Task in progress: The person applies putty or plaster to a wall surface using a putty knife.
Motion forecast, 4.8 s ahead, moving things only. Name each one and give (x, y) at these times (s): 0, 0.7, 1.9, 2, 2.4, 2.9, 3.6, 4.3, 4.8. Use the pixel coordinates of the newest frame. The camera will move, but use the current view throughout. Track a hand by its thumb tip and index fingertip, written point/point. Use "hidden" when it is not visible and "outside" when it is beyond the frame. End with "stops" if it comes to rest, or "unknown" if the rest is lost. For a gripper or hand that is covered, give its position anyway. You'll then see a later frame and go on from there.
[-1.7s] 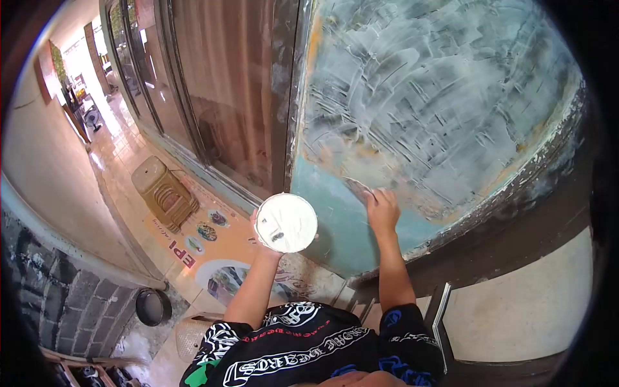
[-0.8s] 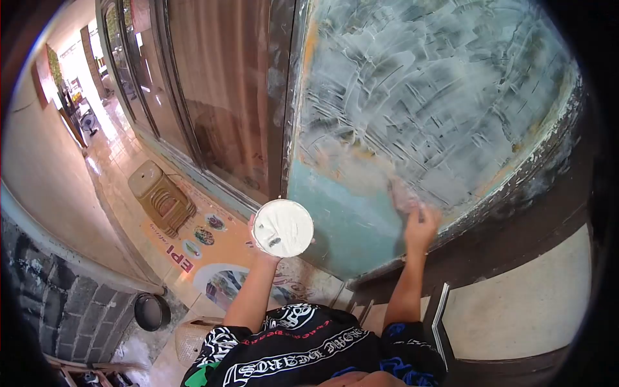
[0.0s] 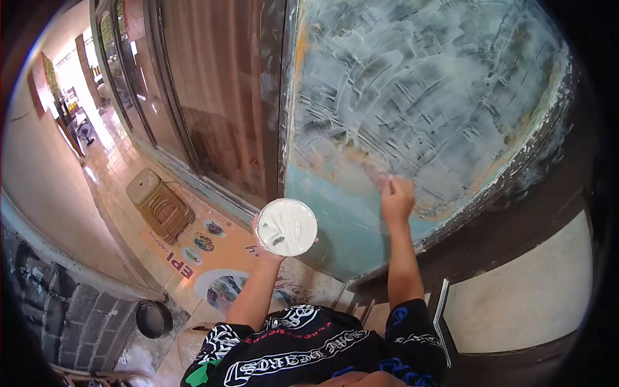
round tub of white putty: (286, 227) (270, 231) (260, 229) (258, 228) (256, 224) (252, 213) (248, 213) (233, 217) (232, 213)
flat reddish putty scraper: (377, 177) (408, 155) (359, 170) (346, 172) (357, 150) (363, 132) (333, 158) (367, 123) (338, 118)
left hand: (254, 216)/(282, 201) (238, 221)/(270, 205) (226, 221)/(256, 203) (226, 220)/(256, 202) (223, 216)/(253, 198) (222, 204)/(248, 189) (217, 207)/(240, 193) (206, 211)/(230, 194) (202, 206)/(228, 187)
right hand: (387, 181)/(391, 181) (417, 162)/(422, 162) (371, 165)/(376, 165) (353, 173)/(358, 172) (370, 149)/(375, 148) (373, 136)/(381, 136) (344, 158)/(349, 157) (377, 123)/(382, 124) (349, 115)/(356, 115)

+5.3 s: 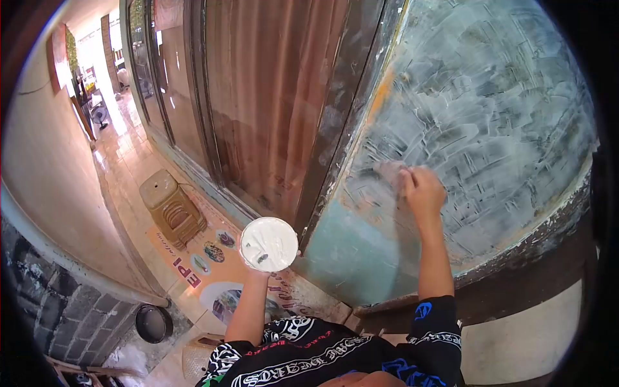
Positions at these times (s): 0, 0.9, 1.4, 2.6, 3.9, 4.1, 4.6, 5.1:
round tub of white putty: (269, 244) (267, 240) (258, 237) (255, 241) (297, 258) (317, 269) (339, 294) (319, 303)
flat reddish putty scraper: (392, 174) (358, 202) (354, 203) (378, 168) (400, 228) (361, 266) (359, 263) (347, 255)
left hand: (234, 236)/(263, 217) (235, 229)/(264, 214) (227, 227)/(256, 213) (226, 231)/(252, 218) (268, 241)/(305, 233) (289, 250)/(317, 245) (312, 273)/(340, 267) (285, 284)/(314, 274)
right hand: (402, 178)/(408, 176) (367, 201)/(373, 201) (360, 199)/(366, 200) (384, 170)/(391, 169) (416, 236)/(413, 233) (379, 257)/(372, 254) (374, 256)/(368, 258) (356, 255)/(353, 254)

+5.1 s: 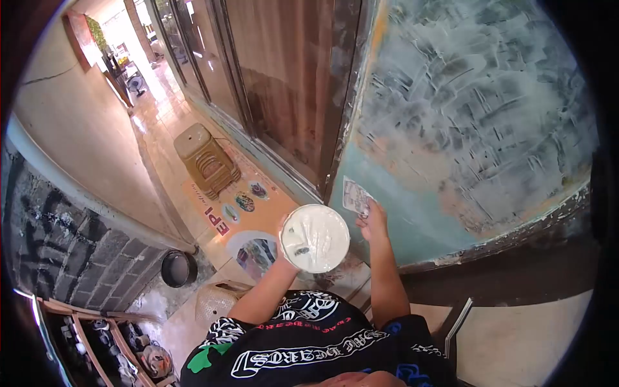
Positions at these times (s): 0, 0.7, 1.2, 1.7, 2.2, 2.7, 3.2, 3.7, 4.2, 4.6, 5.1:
round tub of white putty: (315, 239) (312, 227) (311, 218) (316, 217) (315, 218) (328, 207) (334, 206) (336, 214) (340, 225) (336, 213) (337, 199)
flat reddish putty scraper: (358, 198) (343, 188) (351, 210) (346, 215) (385, 214) (366, 203) (365, 209) (367, 196) (339, 214) (336, 199) (341, 193)
left hand: (284, 214)/(313, 208) (288, 201)/(316, 200) (285, 191)/(314, 188) (290, 189)/(316, 186) (288, 190)/(318, 187) (305, 177)/(341, 177) (308, 175)/(345, 175) (316, 176)/(353, 181) (324, 181)/(356, 181) (317, 171)/(351, 171) (317, 157)/(353, 155)
right hand: (367, 200)/(364, 199) (357, 185)/(355, 183) (366, 215)/(366, 211) (362, 234)/(359, 223) (392, 225)/(392, 222) (387, 195)/(388, 182) (378, 194)/(378, 183) (379, 177)/(376, 177) (328, 195)/(333, 195) (326, 181)/(333, 182) (332, 167)/(336, 167)

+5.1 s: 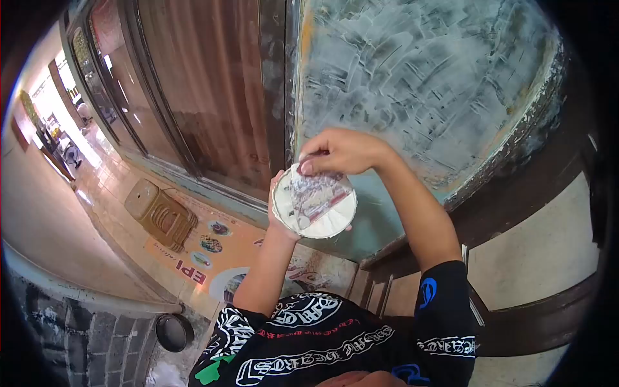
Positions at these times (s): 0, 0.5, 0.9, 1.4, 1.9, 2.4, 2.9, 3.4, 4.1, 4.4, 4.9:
round tub of white putty: (314, 202) (317, 199) (318, 208) (311, 207) (311, 203) (311, 197) (309, 192) (307, 191) (320, 185) (339, 173) (364, 96)
flat reddish putty scraper: (318, 193) (317, 189) (320, 203) (309, 188) (312, 178) (312, 176) (310, 172) (310, 168) (329, 160) (349, 130) outside
left hand: (282, 169)/(315, 156) (282, 172)/(316, 158) (281, 179)/(316, 166) (274, 178)/(304, 162) (274, 175)/(306, 162) (273, 172)/(303, 158) (271, 170)/(302, 156) (270, 169)/(302, 153) (285, 164)/(317, 149) (298, 148)/(334, 134) (314, 71)/(361, 60)
right hand: (303, 172)/(305, 172) (305, 170)/(304, 167) (304, 187)/(304, 182) (291, 169)/(295, 169) (300, 152)/(305, 159) (302, 150)/(306, 158) (305, 145)/(309, 152) (309, 144)/(314, 148) (330, 134)/(334, 141) (359, 104)/(359, 112) outside

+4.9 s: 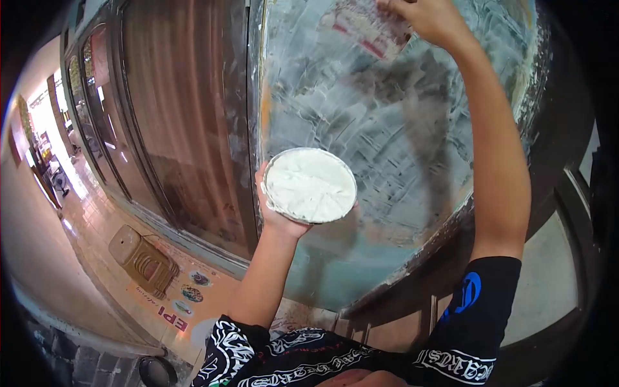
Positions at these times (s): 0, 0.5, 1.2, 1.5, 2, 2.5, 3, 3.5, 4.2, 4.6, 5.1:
round tub of white putty: (309, 186) (298, 186) (296, 182) (304, 182) (305, 190) (301, 197) (312, 174) (316, 155) (309, 166) (306, 170) (301, 175)
flat reddish putty scraper: (370, 24) (381, 11) (392, 9) (389, 0) (311, 165) (309, 165) (324, 117) (411, 4) outside (424, 3) (416, 22)
left hand: (263, 163)/(307, 148) (253, 164)/(294, 150) (251, 162)/(291, 145) (257, 158)/(298, 143) (262, 160)/(306, 144) (257, 169)/(298, 152) (267, 145)/(310, 129) (273, 131)/(315, 119) (265, 141)/(311, 127) (261, 146)/(306, 133) (256, 151)/(299, 137)
right hand: outside/(383, 3) outside outside outside (309, 141)/(320, 139) (305, 144)/(310, 141) (332, 96)/(341, 97) outside outside outside (427, 2)/(435, 3)

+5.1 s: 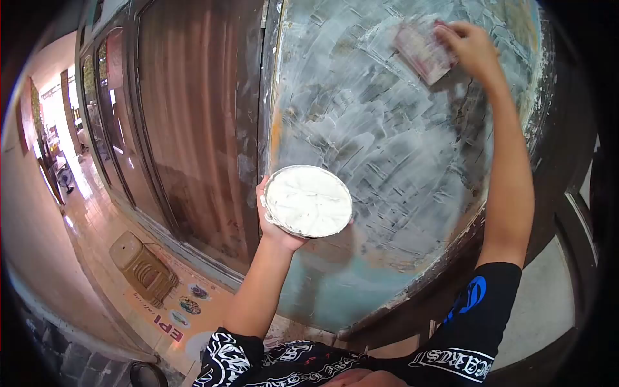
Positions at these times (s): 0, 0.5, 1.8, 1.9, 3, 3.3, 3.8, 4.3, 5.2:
round tub of white putty: (308, 201) (306, 201) (290, 196) (291, 196) (287, 203) (277, 204) (268, 211) (266, 212) (279, 206)
flat reddish putty scraper: (426, 50) (414, 64) (370, 81) (381, 61) (389, 53) (393, 73) (434, 54) (463, 43) (451, 48)
left hand: (265, 176)/(308, 164) (264, 176)/(307, 164) (247, 175)/(290, 162) (248, 175)/(291, 162) (243, 181)/(289, 167) (231, 186)/(274, 169) (224, 194)/(267, 178) (219, 196)/(261, 177) (234, 188)/(276, 172)
right hand: (437, 31)/(445, 31) (425, 48)/(433, 48) (380, 56)/(388, 49) (389, 44)/(396, 39) (401, 36)/(408, 35) (407, 56)/(415, 55) (453, 42)/(452, 45) (479, 37)/(479, 42) (465, 33)/(473, 41)

